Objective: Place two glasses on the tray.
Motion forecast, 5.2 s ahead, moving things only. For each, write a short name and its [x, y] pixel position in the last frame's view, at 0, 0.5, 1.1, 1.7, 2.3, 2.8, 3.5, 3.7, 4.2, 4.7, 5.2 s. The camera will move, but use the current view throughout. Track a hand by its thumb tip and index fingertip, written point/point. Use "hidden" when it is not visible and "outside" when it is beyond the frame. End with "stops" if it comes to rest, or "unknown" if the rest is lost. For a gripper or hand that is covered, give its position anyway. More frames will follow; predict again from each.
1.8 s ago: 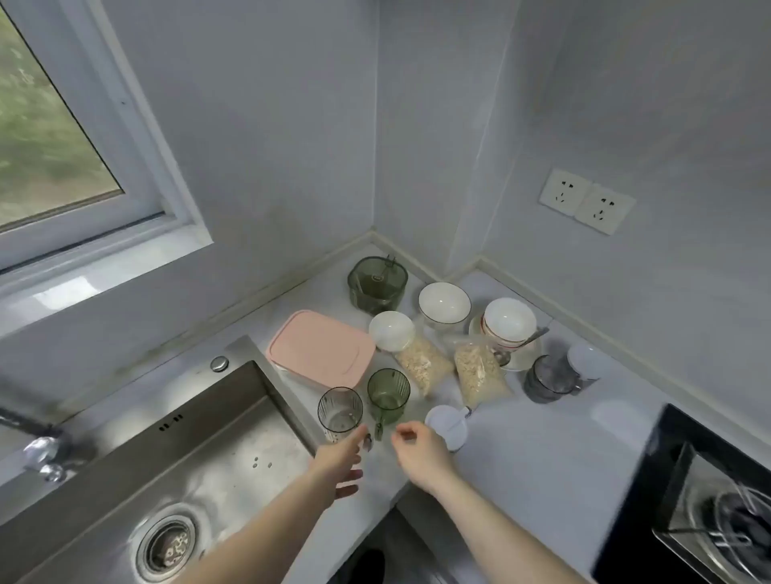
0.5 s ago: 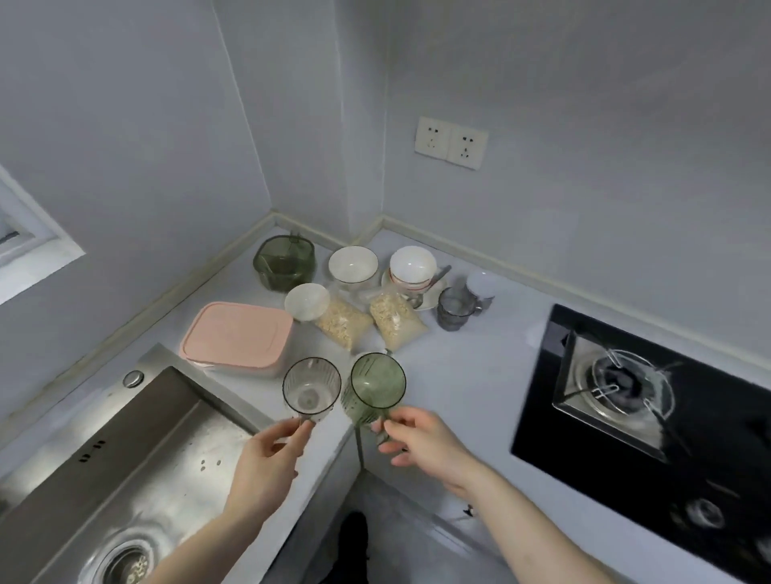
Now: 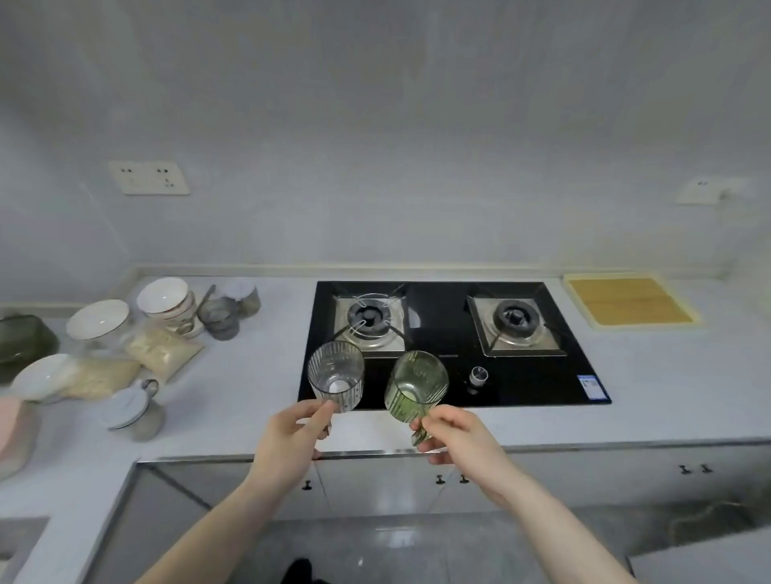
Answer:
clear gray ribbed glass mug: [336, 376] [541, 343] [639, 303] [638, 292] [643, 295] [699, 285] [667, 294] [652, 298] [661, 298] stops
green ribbed glass mug: [417, 385] [615, 367] [710, 325] [645, 296] [628, 302] stops
left hand: [330, 403]/[339, 413] [531, 363]/[541, 373] [634, 314]/[642, 325] [645, 303]/[654, 316] [656, 307]/[660, 319] [709, 296]/[711, 306] [698, 296]/[683, 311] [674, 304]/[661, 310] [677, 316]/[666, 316] [632, 357]/[618, 347] [558, 420]/[535, 406]
right hand: [426, 422]/[416, 432] [620, 400]/[608, 406] [717, 349]/[704, 354] [656, 312]/[655, 314] [639, 314]/[638, 318] [706, 345]/[695, 337] [712, 389]/[700, 352] [708, 391]/[700, 351] [709, 389]/[702, 350] [659, 353]/[644, 344] [579, 375]/[560, 365]

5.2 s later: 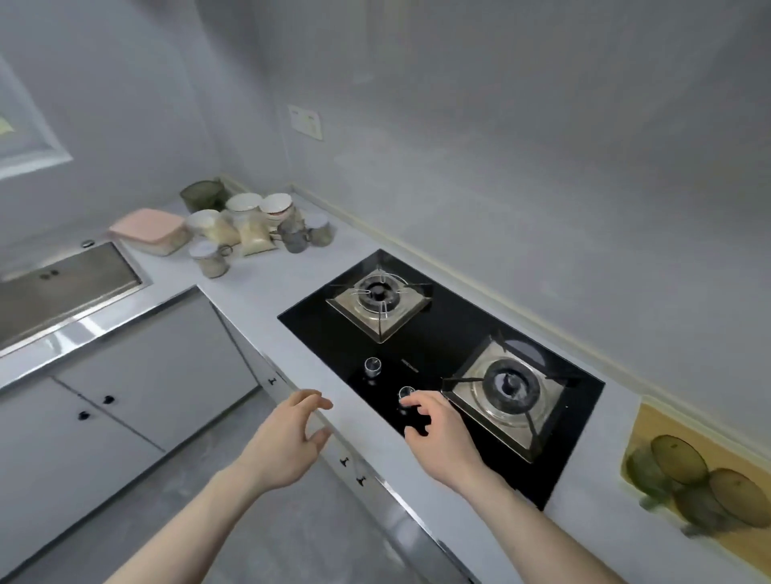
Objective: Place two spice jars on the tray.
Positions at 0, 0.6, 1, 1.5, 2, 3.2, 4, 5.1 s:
spice jar with white lid: [208, 258] [208, 258] [208, 258] [208, 258] [208, 258] [206, 260] [210, 260] [227, 269]
dark gray glass spice jar: [293, 235] [293, 235] [293, 235] [293, 235] [293, 235] [275, 240] [248, 268] [265, 302]
left hand: [328, 428]/[332, 406] [142, 376]/[149, 358] [123, 318]/[129, 303] [123, 263]/[128, 253] [179, 243]/[190, 226] [183, 251]/[210, 244] [189, 256]/[209, 238] [210, 270]/[234, 238]
right hand: [411, 427]/[399, 403] [228, 360]/[218, 334] [202, 301]/[197, 281] [208, 252]/[206, 237] [231, 238]/[238, 227] [260, 238]/[258, 241] [221, 264]/[249, 242] [224, 296]/[260, 268]

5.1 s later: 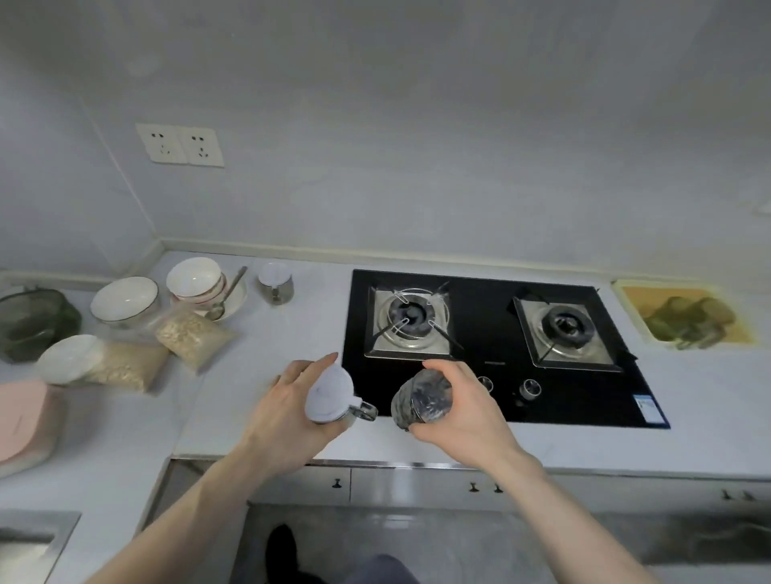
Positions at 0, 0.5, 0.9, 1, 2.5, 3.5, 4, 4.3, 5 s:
spice jar with white lid: [333, 396] [548, 425] [669, 392] [704, 380] outside outside outside outside outside
dark gray glass spice jar: [423, 400] [641, 446] outside outside outside [747, 319] [757, 319] [763, 317] [763, 317]
left hand: [354, 414]/[334, 350] [563, 451]/[537, 371] [674, 419]/[660, 353] [708, 407]/[694, 343] outside outside outside outside outside
right hand: [413, 429]/[422, 365] [633, 478]/[646, 402] [764, 469]/outside outside outside [750, 331]/[742, 305] [763, 331]/[753, 306] outside outside

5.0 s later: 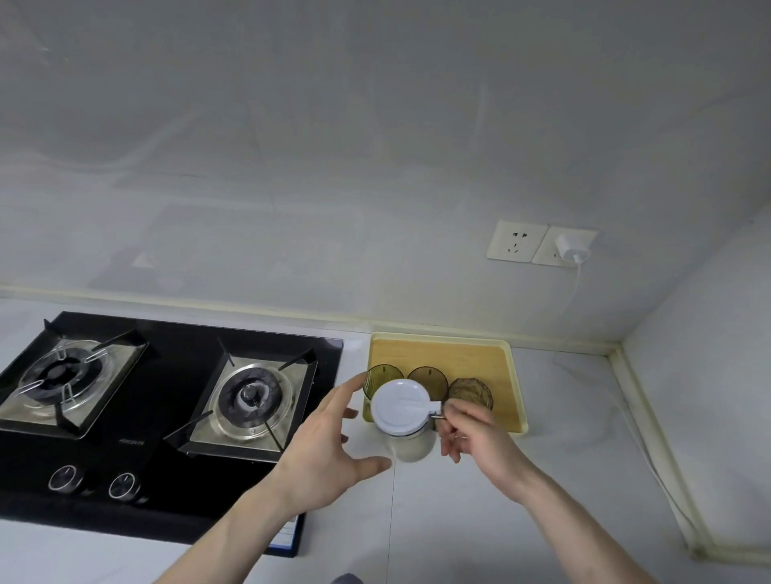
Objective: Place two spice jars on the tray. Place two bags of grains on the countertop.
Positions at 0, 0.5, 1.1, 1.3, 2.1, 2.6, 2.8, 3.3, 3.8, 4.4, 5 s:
spice jar with white lid: [404, 418] [526, 378] [512, 394] [512, 400] [489, 422] hidden hidden hidden hidden hidden hidden
left hand: [390, 460]/[368, 372] [358, 448]/[355, 402] [350, 456]/[347, 414] [351, 462]/[349, 420] [206, 531]/[202, 485] outside outside outside outside outside outside
right hand: [445, 409]/[449, 434] [548, 396]/[552, 407] [525, 416]/[526, 421] [526, 434]/[519, 433] [260, 490]/[251, 455] outside outside outside outside outside outside

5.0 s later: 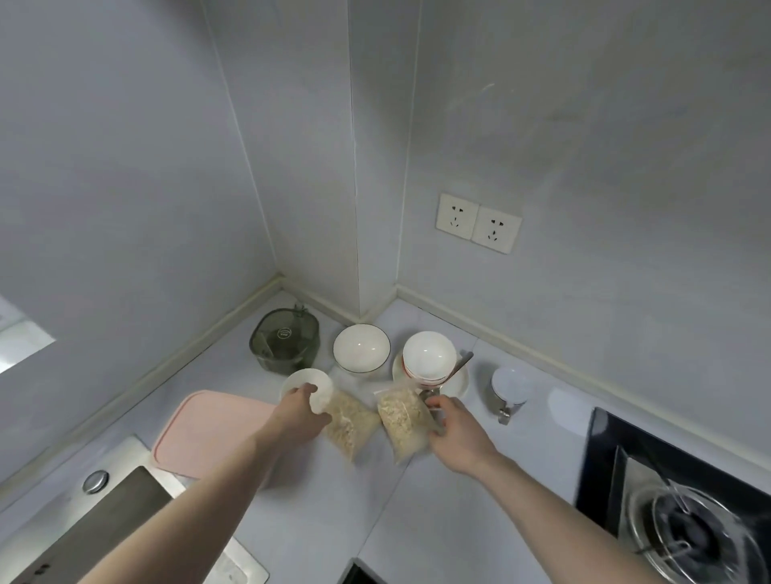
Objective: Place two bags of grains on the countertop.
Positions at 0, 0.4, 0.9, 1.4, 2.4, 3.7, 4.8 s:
clear bag of grains: [349, 424] [349, 424] [347, 423] [352, 424] [351, 441] [359, 448] outside
clear bag of grains: [406, 421] [401, 425] [403, 427] [405, 433] [413, 441] [458, 498] outside
left hand: [327, 417]/[312, 387] [309, 404]/[303, 393] [303, 395]/[305, 392] [323, 402]/[324, 411] [336, 437]/[333, 446] [345, 449]/[341, 460] outside
right hand: [432, 433]/[424, 407] [406, 406]/[401, 379] [404, 393]/[394, 376] [414, 402]/[406, 405] [409, 415]/[418, 428] [466, 479]/[477, 487] outside

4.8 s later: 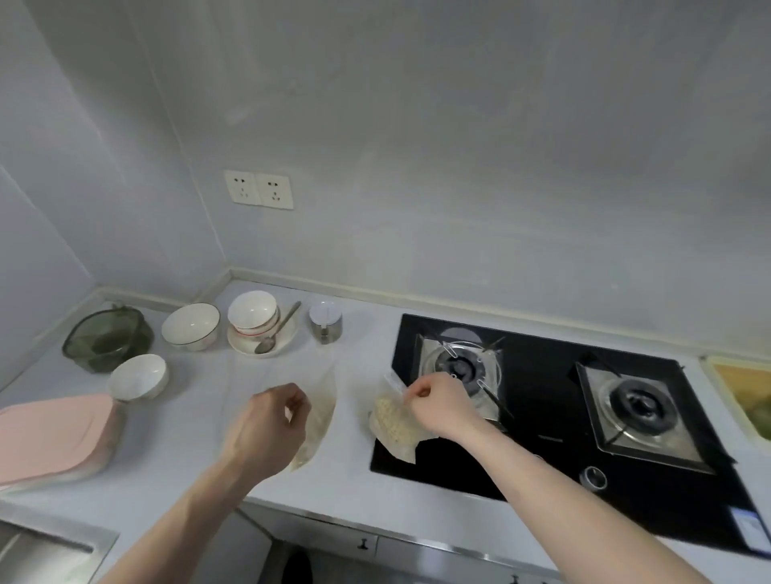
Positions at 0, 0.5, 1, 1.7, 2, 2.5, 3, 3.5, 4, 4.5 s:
clear bag of grains: [314, 424] [587, 487] outside outside outside outside outside outside outside outside
clear bag of grains: [396, 424] [728, 526] outside outside outside outside outside outside outside outside
left hand: [302, 405]/[301, 417] [563, 445]/[565, 462] [768, 452]/[761, 465] outside outside outside outside outside outside outside
right hand: [415, 397]/[401, 406] [672, 479]/[661, 481] outside outside outside outside outside outside outside outside

